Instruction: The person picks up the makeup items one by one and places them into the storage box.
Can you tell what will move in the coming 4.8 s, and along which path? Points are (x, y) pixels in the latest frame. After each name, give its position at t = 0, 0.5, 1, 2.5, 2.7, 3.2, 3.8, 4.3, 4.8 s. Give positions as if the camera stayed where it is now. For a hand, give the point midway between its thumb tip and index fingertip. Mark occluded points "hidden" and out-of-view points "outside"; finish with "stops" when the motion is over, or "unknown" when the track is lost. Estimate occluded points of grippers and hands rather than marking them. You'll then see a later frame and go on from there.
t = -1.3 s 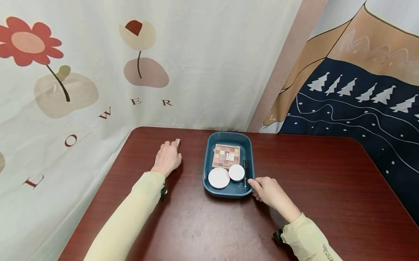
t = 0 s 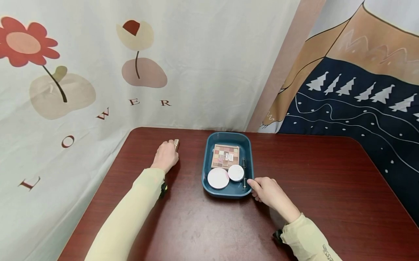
slim metallic gold makeup tube: (176, 145) (176, 146) (178, 147) (191, 149) (193, 149) (199, 149) (206, 153) (214, 157) (219, 162)
left hand: (167, 149) (167, 150) (169, 151) (182, 152) (183, 152) (188, 154) (196, 157) (201, 160) (205, 163)

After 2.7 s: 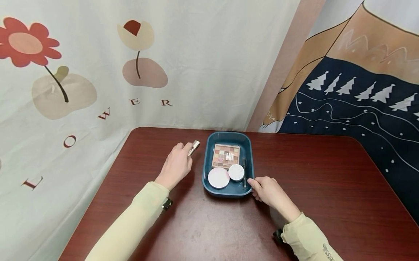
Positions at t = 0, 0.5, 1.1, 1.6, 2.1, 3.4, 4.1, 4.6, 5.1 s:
slim metallic gold makeup tube: (193, 149) (199, 149) (207, 152) (214, 157) (219, 161) (226, 172) (228, 179) (228, 185) (228, 187)
left hand: (184, 152) (189, 153) (196, 156) (201, 160) (205, 163) (212, 175) (215, 181) (216, 186) (215, 189)

